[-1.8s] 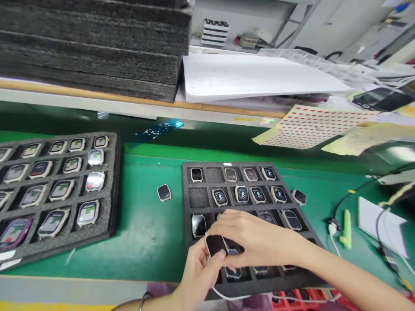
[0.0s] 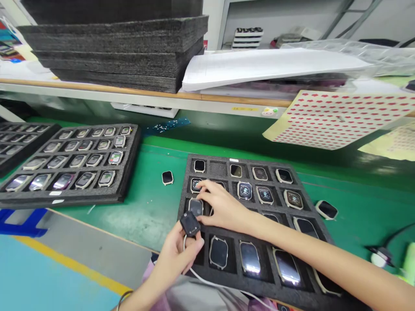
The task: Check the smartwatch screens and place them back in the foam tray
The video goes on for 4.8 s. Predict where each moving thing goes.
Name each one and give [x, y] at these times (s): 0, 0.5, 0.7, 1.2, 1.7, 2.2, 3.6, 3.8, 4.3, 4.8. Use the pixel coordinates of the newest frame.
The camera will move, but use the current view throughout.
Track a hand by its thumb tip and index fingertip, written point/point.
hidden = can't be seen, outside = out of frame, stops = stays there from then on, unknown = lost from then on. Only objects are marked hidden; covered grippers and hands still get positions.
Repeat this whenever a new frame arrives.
black charging puck with white cable: [190, 224] hidden hidden hidden hidden hidden [199, 230] [195, 232] [196, 237] [210, 233]
silver smartwatch with yellow tag: [195, 207] [200, 227] [199, 232] [201, 237] [203, 239] [203, 239] [207, 209] [195, 205] [190, 210] [190, 210]
silver square smartwatch: [218, 213] [218, 213] [218, 213] [218, 213] [218, 213] [218, 213] [218, 213] [218, 214] [217, 215] [226, 206]
left hand: [204, 236]/[202, 223] [210, 236]/[207, 233] [210, 237]/[208, 237] [210, 244]/[210, 242] [214, 246]/[210, 248] [212, 245]/[210, 249] [216, 254]/[209, 235] [210, 244]/[205, 231] [211, 250]/[209, 240] [226, 250]/[221, 235]
right hand: [199, 214]/[199, 201] [206, 241]/[194, 224] [206, 245]/[196, 226] [208, 250]/[198, 230] [210, 249]/[199, 230] [209, 250]/[200, 230] [207, 224]/[204, 209] [197, 214]/[195, 199] [216, 219]/[220, 212] [227, 219]/[228, 207]

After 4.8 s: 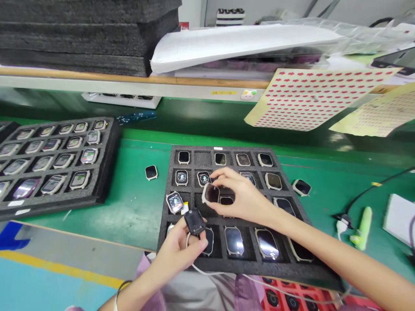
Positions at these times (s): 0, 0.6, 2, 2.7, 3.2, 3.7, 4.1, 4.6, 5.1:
silver square smartwatch: [211, 194] [202, 229] [200, 240] [201, 230] [201, 235] [198, 234] [198, 233] [198, 227] [179, 203]
left hand: [210, 237]/[206, 223] [212, 233]/[212, 231] [202, 247]/[210, 254] [205, 229]/[203, 218] [201, 233]/[205, 241] [197, 231]/[200, 242] [197, 230]/[200, 241] [204, 224]/[204, 221] [200, 226]/[200, 213]
right hand: [210, 207]/[211, 195] [207, 240]/[199, 220] [209, 246]/[195, 227] [208, 242]/[193, 215] [208, 242]/[194, 220] [206, 240]/[192, 218] [204, 239]/[193, 221] [198, 248]/[183, 210] [184, 212]/[177, 196]

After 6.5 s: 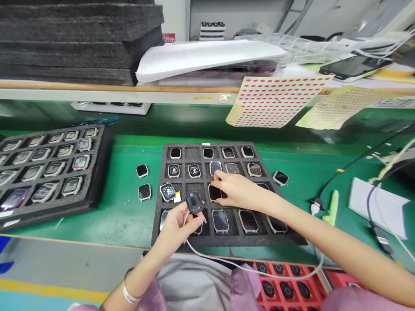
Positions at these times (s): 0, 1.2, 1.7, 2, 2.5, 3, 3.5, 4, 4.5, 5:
black charging puck with white cable: [195, 203] hidden hidden hidden hidden hidden hidden [209, 209] [208, 207] [226, 212]
silver square smartwatch: [215, 193] [196, 211] [194, 211] [194, 213] [197, 215] [206, 216] [218, 212] [221, 209] [222, 191] [222, 191]
silver square smartwatch: [236, 192] [236, 192] [236, 192] [236, 192] [236, 192] [236, 192] [238, 192] [240, 192] [241, 193] [247, 188]
left hand: [204, 214]/[204, 206] [205, 217]/[206, 217] [200, 213]/[203, 213] [200, 214]/[201, 220] [202, 217]/[202, 223] [212, 220]/[208, 227] [224, 219]/[224, 213] [221, 217]/[218, 206] [218, 214]/[214, 208] [232, 217]/[235, 220]
right hand: [218, 199]/[215, 189] [202, 219]/[188, 202] [198, 219]/[187, 204] [198, 221]/[188, 203] [199, 226]/[194, 204] [208, 227]/[203, 206] [221, 222]/[215, 205] [224, 216]/[218, 199] [244, 199]/[237, 188] [247, 203]/[241, 186]

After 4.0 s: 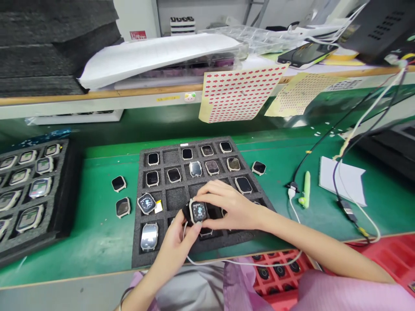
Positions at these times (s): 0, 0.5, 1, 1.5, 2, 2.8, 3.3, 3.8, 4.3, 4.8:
black charging puck with white cable: [188, 213] [188, 210] [206, 213] hidden hidden hidden hidden [199, 208] [206, 214] [206, 212]
silver square smartwatch: [199, 212] [200, 191] stops
silver square smartwatch: [219, 189] [221, 189] [222, 185] [206, 215] [201, 218] [200, 213] [199, 213] [224, 180] [222, 186] [222, 186]
left hand: [199, 220]/[199, 207] [196, 217]/[195, 210] [211, 218]/[216, 219] [214, 221]/[217, 217] [208, 222]/[210, 213] [206, 216]/[209, 211] [203, 216]/[206, 203] [208, 214]/[207, 204] [207, 214]/[213, 221] [206, 211]/[214, 210]
right hand: [203, 218]/[196, 201] [225, 194]/[217, 185] [225, 199]/[218, 183] [207, 224]/[202, 208] [204, 233]/[196, 207] [203, 229]/[195, 201] [203, 230]/[194, 202] [224, 193]/[218, 177] [246, 190]/[239, 179] [242, 193]/[238, 178]

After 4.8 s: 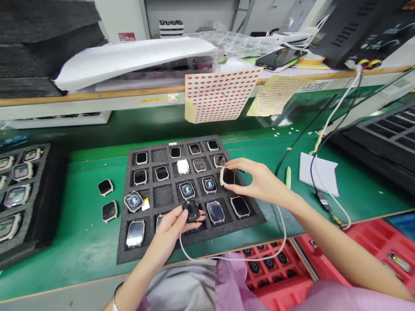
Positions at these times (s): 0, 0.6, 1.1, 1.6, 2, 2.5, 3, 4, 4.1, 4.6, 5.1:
silver square smartwatch: [228, 176] [189, 213] [189, 217] [191, 217] [193, 217] [207, 207] [229, 180] stops
silver square smartwatch: [240, 206] [240, 206] [240, 206] [240, 206] [240, 206] [240, 206] [240, 206] [192, 214] [191, 213] [188, 215] [188, 216]
left hand: [190, 209]/[199, 207] [198, 218]/[199, 210] [197, 220]/[200, 217] [198, 218]/[201, 215] [199, 219]/[200, 217] [199, 222]/[202, 211] [199, 222]/[202, 214] [202, 226]/[202, 208] [200, 219]/[201, 208] [196, 219]/[200, 212] [197, 220]/[200, 215]
right hand: [225, 189]/[222, 175] [195, 224]/[184, 209] [195, 229]/[182, 208] [195, 233]/[186, 207] [195, 230]/[188, 209] [210, 214]/[204, 193] [245, 202]/[236, 193] [196, 221]/[190, 207] [195, 220]/[189, 207] [194, 225]/[186, 210] [194, 228]/[187, 210]

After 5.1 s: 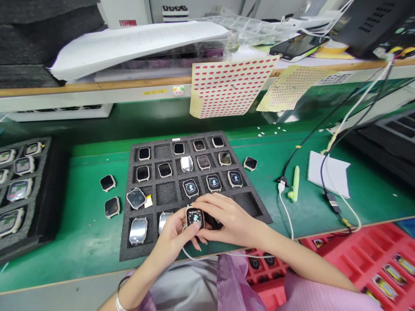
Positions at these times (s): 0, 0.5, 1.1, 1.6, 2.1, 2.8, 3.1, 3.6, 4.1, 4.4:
black charging puck with white cable: hidden [193, 213] [188, 213] hidden hidden hidden hidden hidden [166, 216] [167, 217]
silver square smartwatch: [195, 219] [243, 201] [244, 204] stops
silver square smartwatch: [221, 212] [221, 212] [220, 213] [194, 221] [187, 219] [190, 221] [190, 222] [191, 224] [223, 214] hidden
left hand: [203, 221]/[205, 215] [205, 225]/[203, 215] [199, 223]/[199, 218] [203, 233]/[202, 216] [196, 221]/[198, 220] [198, 222]/[198, 221] [197, 222]/[197, 221] [199, 224]/[200, 221] [175, 227]/[177, 220] [176, 228]/[179, 217]
right hand: [199, 229]/[192, 210] [239, 215]/[235, 196] [224, 222]/[222, 208] [202, 229]/[194, 212] [216, 220]/[208, 208] [217, 235]/[209, 206] [192, 232]/[187, 213] [194, 233]/[189, 216] [226, 221]/[216, 202] [200, 225]/[196, 213]

